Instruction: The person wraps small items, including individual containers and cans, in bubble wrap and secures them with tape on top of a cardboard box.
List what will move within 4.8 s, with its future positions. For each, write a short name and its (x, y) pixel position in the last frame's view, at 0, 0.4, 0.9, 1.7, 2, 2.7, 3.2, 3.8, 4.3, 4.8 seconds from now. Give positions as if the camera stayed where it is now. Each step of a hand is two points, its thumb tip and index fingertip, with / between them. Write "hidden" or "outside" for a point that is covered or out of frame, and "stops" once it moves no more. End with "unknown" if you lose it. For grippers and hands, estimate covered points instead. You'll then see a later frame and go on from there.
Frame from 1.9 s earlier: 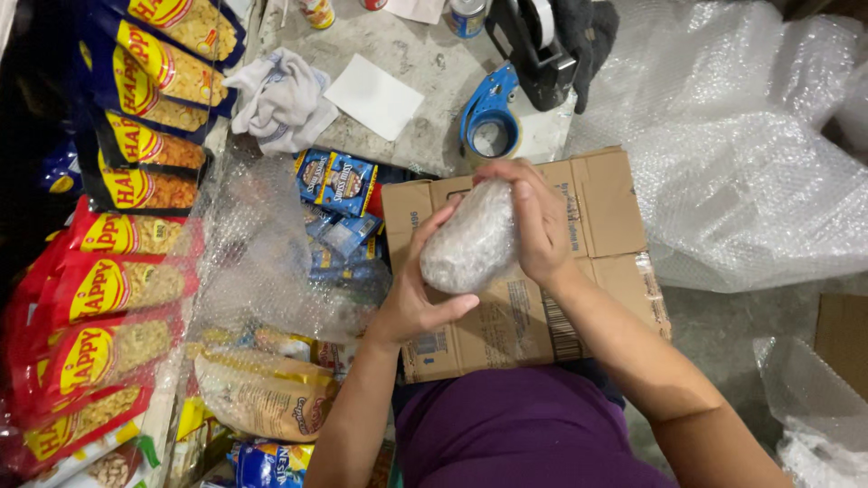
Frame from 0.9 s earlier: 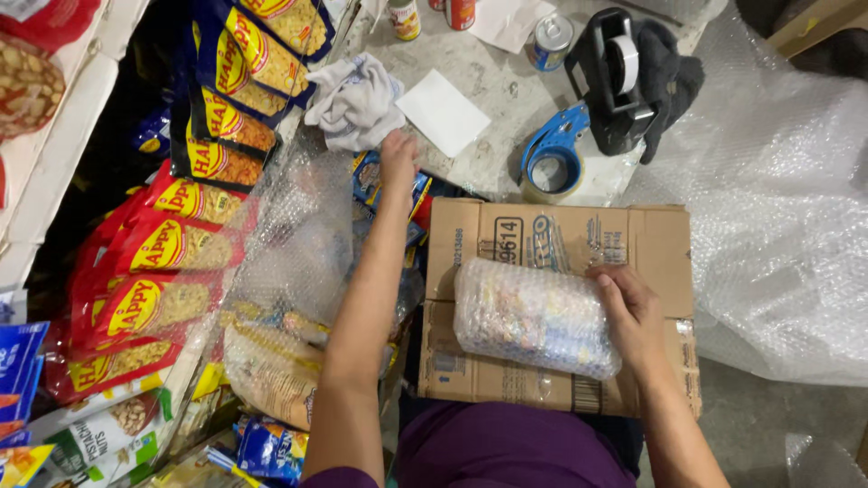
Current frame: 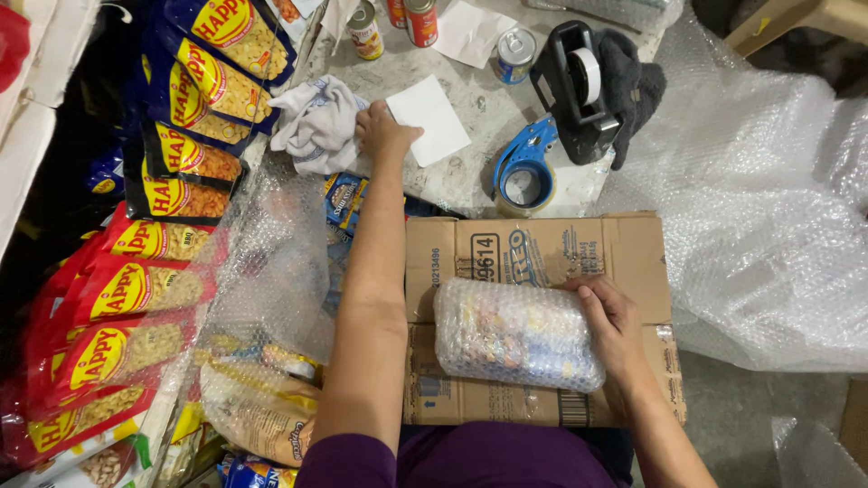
bubble-wrapped rectangular package: (518, 335) (517, 337) (517, 334) (538, 332) (534, 330) (534, 337) (546, 323) stops
white paper slip: (429, 119) (409, 82) (536, 304) (528, 371) (528, 363) (522, 363) (573, 377) (603, 376) (586, 426) (594, 428)
left hand: (421, 133)/(379, 105) (414, 102)/(405, 95) (513, 312)/(504, 285) (512, 347)/(505, 304) (521, 356)/(506, 295) (531, 369)/(487, 288) (557, 346)/(555, 345) (583, 370)/(579, 356) (589, 381)/(586, 380) (581, 387)/(581, 386)
right hand: (583, 291)/(571, 291) (584, 293)/(573, 293) (575, 291)/(565, 275) (545, 322)/(539, 303) (537, 291)/(527, 275) (517, 302)/(515, 295) (598, 307)/(591, 306) (599, 345)/(598, 339) (624, 352)/(618, 346) (656, 331)/(633, 314)

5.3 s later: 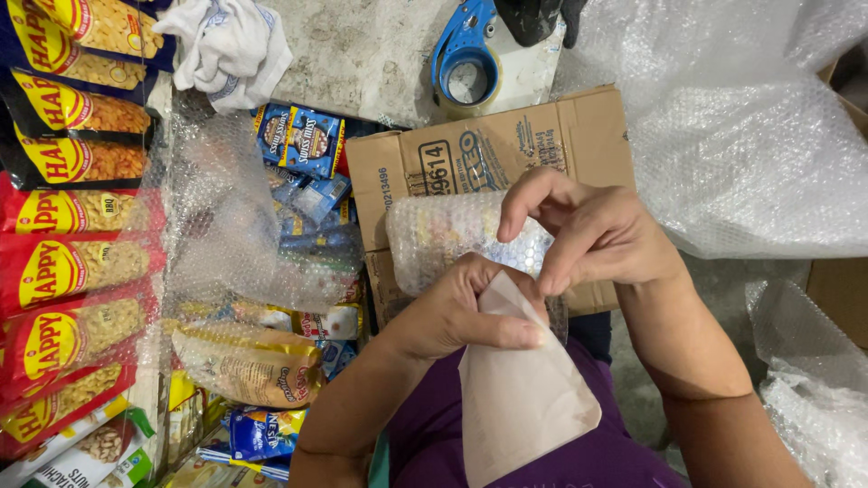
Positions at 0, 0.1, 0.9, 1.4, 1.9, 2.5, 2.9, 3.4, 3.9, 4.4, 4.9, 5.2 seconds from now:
bubble-wrapped rectangular package: (475, 240) (475, 240) (475, 240) (475, 240) (475, 240) (476, 250) (480, 248) (476, 249) (483, 247) (489, 196) (483, 137) (483, 131)
white paper slip: (522, 386) (523, 386) (496, 353) (493, 320) (488, 287) (484, 273) (486, 264) (483, 267) (490, 251) (488, 198) (479, 145) (477, 133)
left hand: (531, 339)/(534, 323) (529, 339)/(535, 323) (515, 329)/(507, 317) (493, 289)/(487, 286) (488, 252)/(485, 252) (498, 256)/(467, 203) (504, 272)/(482, 220) (505, 276)/(478, 224) (495, 297)/(481, 221) (469, 239)/(475, 166) (475, 183)/(478, 132) (472, 178)/(481, 152)
right hand: (564, 293)/(554, 277) (568, 289)/(560, 287) (568, 277)/(561, 266) (610, 200)/(592, 151) (488, 212)/(492, 206) (470, 186)/(480, 179) (471, 190)/(477, 183) (485, 198)/(485, 202) (466, 190)/(486, 194) outside (560, 5)/(563, 17) (607, 54)/(595, 58)

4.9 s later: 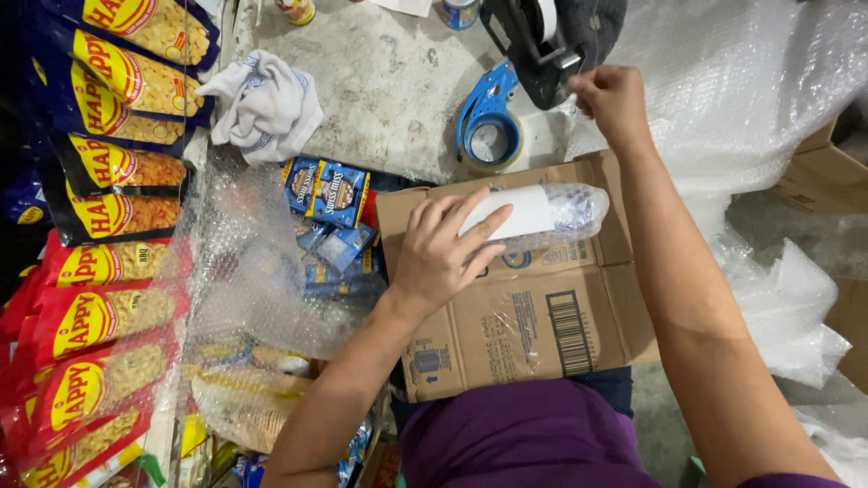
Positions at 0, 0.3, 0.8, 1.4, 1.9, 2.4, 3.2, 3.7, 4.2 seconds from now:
bubble-wrapped rectangular package: (518, 217) (519, 212) (526, 227) (534, 221) (530, 265) (545, 308) outside hidden hidden
white paper slip: (507, 214) (505, 203) (512, 215) (522, 208) (512, 256) (514, 306) outside hidden hidden
left hand: (502, 248)/(508, 203) (500, 244)/(510, 222) (505, 250)/(504, 238) (539, 224)/(495, 223) (524, 299)/(490, 295) (483, 311)/(442, 259) (449, 261)/(451, 241) (508, 264)/(505, 250) (522, 264)/(516, 253)
right hand: (575, 76)/(577, 86) (626, 130)/(614, 132) (532, 249)/(525, 233) (532, 239)/(552, 258) (594, 253)/(599, 254) (580, 299)/(582, 244) outside unknown

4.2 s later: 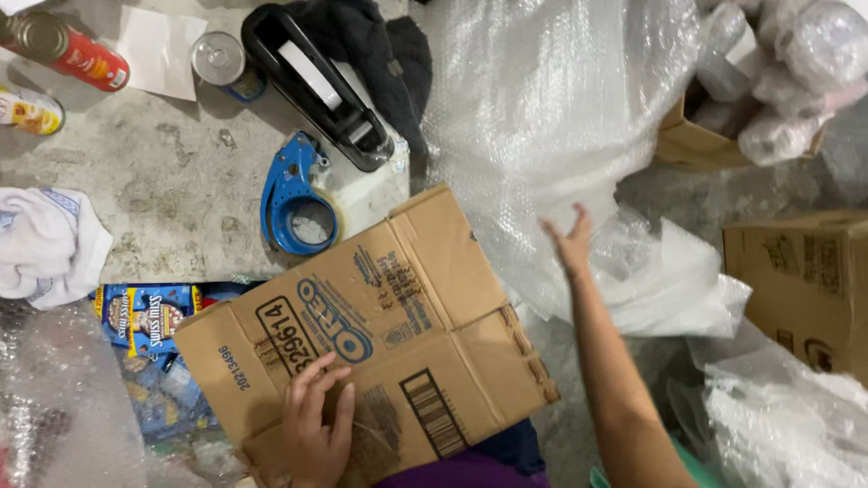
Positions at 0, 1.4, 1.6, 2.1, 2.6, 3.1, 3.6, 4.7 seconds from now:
bubble wrap sheet: hidden (339, 409) (318, 424) (286, 416) (292, 350) (269, 392) (286, 392) (259, 397)
small blue can: (226, 65) (226, 65) (226, 65) (226, 65) (226, 65) (226, 65) (226, 65) (369, 364)
creased white paper slip: (160, 52) (160, 52) (160, 52) (160, 52) (160, 52) (160, 52) (160, 52) (297, 300)
left hand: (349, 385)/(342, 371) outside/(142, 473) outside/(167, 474) outside (25, 389)/outside (114, 298)/(104, 285) (337, 415)/(293, 365) (349, 429)/(286, 385)
right hand: (547, 213)/(584, 195) (445, 296)/(470, 252) (447, 293)/(464, 272) (516, 301)/(510, 249) (555, 313)/(559, 307) outside (255, 278)/(232, 254) (290, 477)/(289, 398)

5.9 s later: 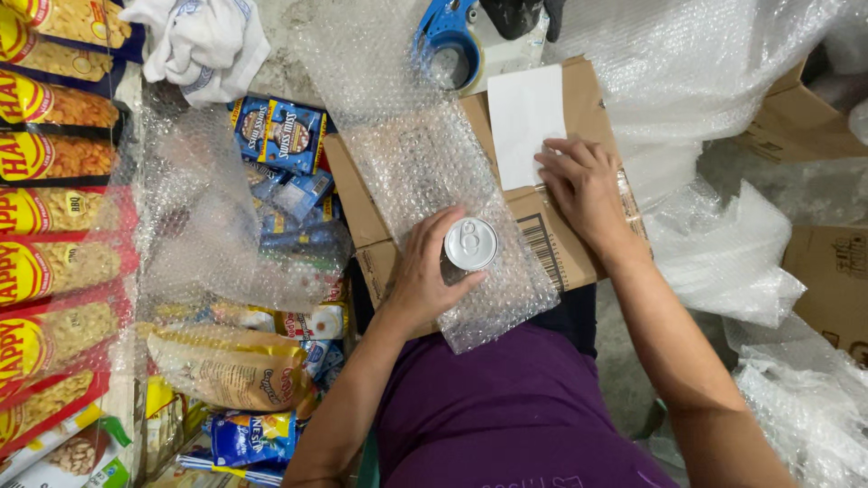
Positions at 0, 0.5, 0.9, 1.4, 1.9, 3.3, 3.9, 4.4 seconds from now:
bubble wrap sheet: (427, 183) (427, 183) (427, 183) (427, 186) (410, 199) (419, 201) (432, 243) (432, 242)
small blue can: (468, 248) (477, 249) (466, 251) (450, 237) (439, 267) (420, 252) (445, 291) (447, 306)
creased white paper slip: (528, 126) (521, 144) stops
left hand: (484, 280)/(458, 214) outside unknown
right hand: (543, 176)/(539, 158) (517, 243)/(508, 181) (465, 288)/(460, 219) (451, 267)/(429, 218) (451, 270)/(426, 247) (449, 283)/(420, 226) (464, 318)/(438, 264) (485, 331)/(435, 284)

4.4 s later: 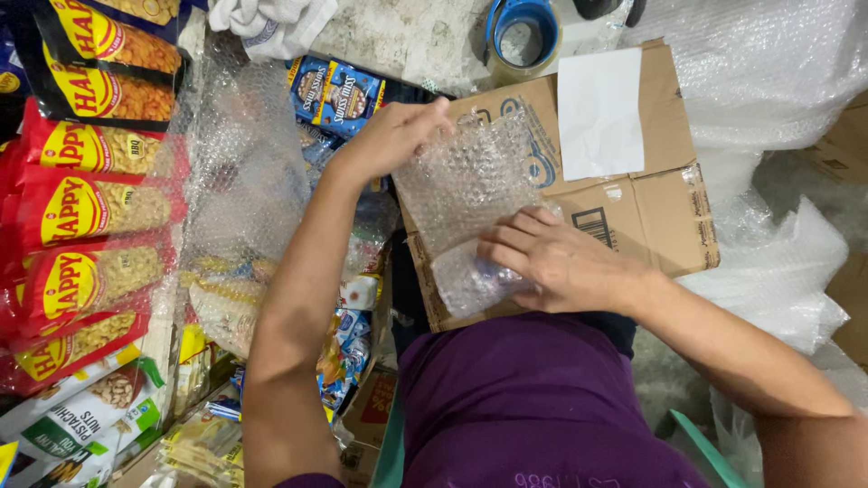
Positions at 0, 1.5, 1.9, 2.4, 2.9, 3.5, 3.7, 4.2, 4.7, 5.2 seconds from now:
bubble wrap sheet: (475, 210) (495, 201) (492, 210) (496, 171) (466, 176) (473, 151) (443, 142) (482, 199) (461, 186) (458, 193)
small blue can: (488, 274) (491, 213) (489, 218) (495, 175) (471, 181) (473, 154) (443, 146) (483, 212) (464, 194) (460, 196)
blue packing tape dispenser: (521, 33) (521, 33) (521, 33) (511, 10) (541, 148) (522, 250) (542, 236) (566, 179) stops
left hand: (445, 108)/(444, 138) (479, 222)/(487, 162) (482, 223)/(494, 196) (478, 222)/(474, 188) (475, 217)/(469, 197) (441, 176)/(428, 166) (407, 155)/(391, 143) (446, 248)/(438, 180) (457, 225)/(450, 183) (462, 220)/(454, 159)
right hand: (523, 303)/(479, 250) (504, 236)/(489, 175) (511, 233)/(485, 182) (462, 67)/(495, 43) (600, 183)/(570, 149) (527, 273)/(551, 287) (533, 300)/(563, 292) (500, 247)/(524, 168) (493, 220)/(481, 179) (462, 195)/(475, 161)

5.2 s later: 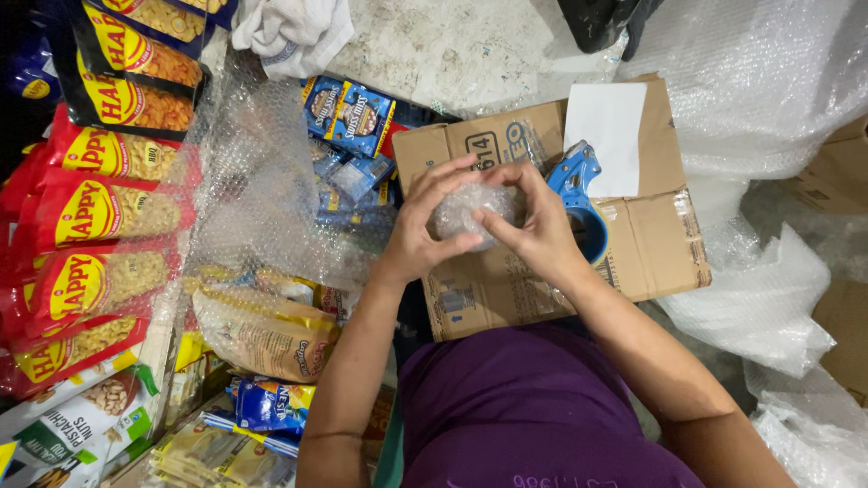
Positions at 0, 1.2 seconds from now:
bubble wrap sheet: (476, 213) (461, 195)
small blue can: (476, 216) (461, 197)
blue packing tape dispenser: (576, 203) (562, 305)
left hand: (476, 238)/(472, 180) (447, 182)/(446, 146)
right hand: (477, 215)/(491, 183) (606, 340)/(588, 332)

